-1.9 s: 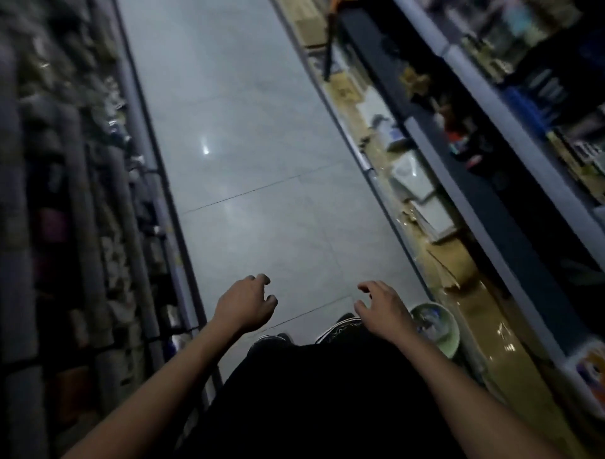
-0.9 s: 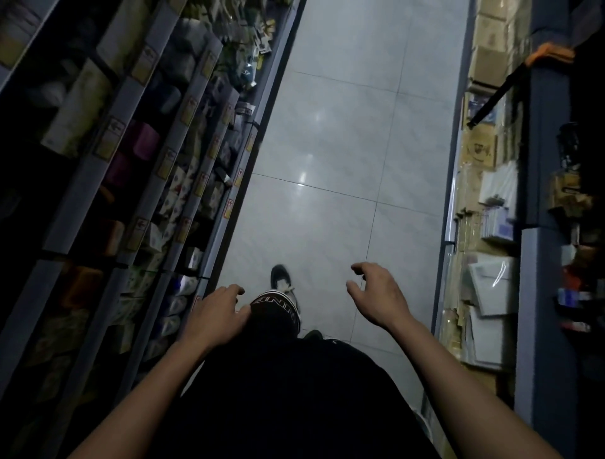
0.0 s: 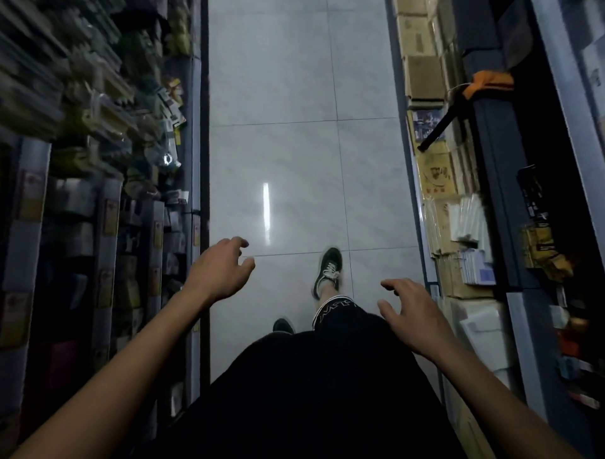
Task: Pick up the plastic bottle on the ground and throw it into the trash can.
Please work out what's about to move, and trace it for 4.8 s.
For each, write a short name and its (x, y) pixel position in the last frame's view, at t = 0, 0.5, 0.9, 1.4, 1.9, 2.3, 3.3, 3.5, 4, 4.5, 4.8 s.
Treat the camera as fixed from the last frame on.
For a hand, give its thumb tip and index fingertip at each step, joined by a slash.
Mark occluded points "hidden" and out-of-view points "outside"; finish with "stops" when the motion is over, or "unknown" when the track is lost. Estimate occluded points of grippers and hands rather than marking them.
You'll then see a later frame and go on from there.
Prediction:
left hand: (251, 256)/(246, 240) (258, 169)/(249, 167) (237, 66)/(231, 70) outside outside outside outside outside outside outside outside
right hand: (380, 301)/(382, 283) (374, 124)/(372, 117) (341, 25)/(342, 24) outside outside outside outside outside outside outside outside

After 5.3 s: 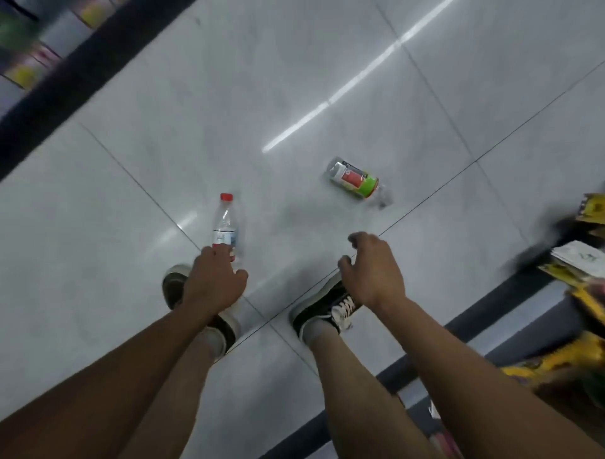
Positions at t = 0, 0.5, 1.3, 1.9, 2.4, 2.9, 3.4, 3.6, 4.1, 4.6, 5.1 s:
clear plastic bottle with red cap: (225, 232) (243, 226) outside hidden hidden hidden hidden hidden hidden hidden hidden
clear plastic bottle with green, red and white label: (358, 182) (351, 182) (235, 369) hidden hidden hidden hidden hidden hidden hidden hidden
left hand: (243, 267)/(225, 247) (253, 241)/(232, 216) outside unknown
right hand: (345, 252)/(352, 233) (348, 197)/(358, 172) (198, 458)/(264, 355) unknown

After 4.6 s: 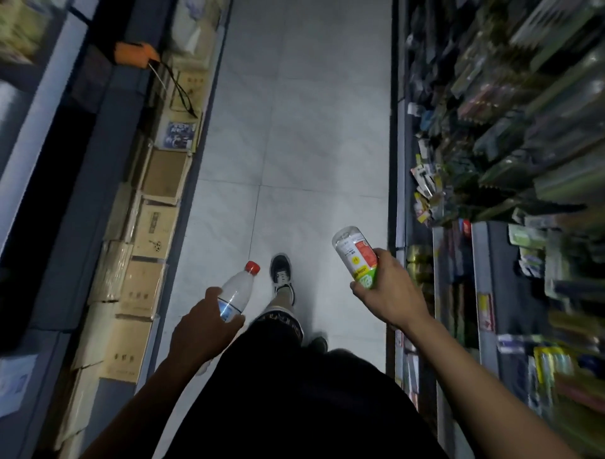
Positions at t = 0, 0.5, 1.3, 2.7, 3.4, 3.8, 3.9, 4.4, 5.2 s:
clear plastic bottle with red cap: (231, 303) (234, 142) (261, 15) outside outside outside outside outside outside
clear plastic bottle with green, red and white label: (360, 262) (360, 149) outside outside outside outside outside outside outside
left hand: (245, 312)/(222, 288) (246, 153)/(228, 133) (274, 16)/(255, 14) outside outside outside outside outside outside
right hand: (352, 279)/(371, 249) (348, 165)/(370, 145) outside outside outside outside outside outside outside

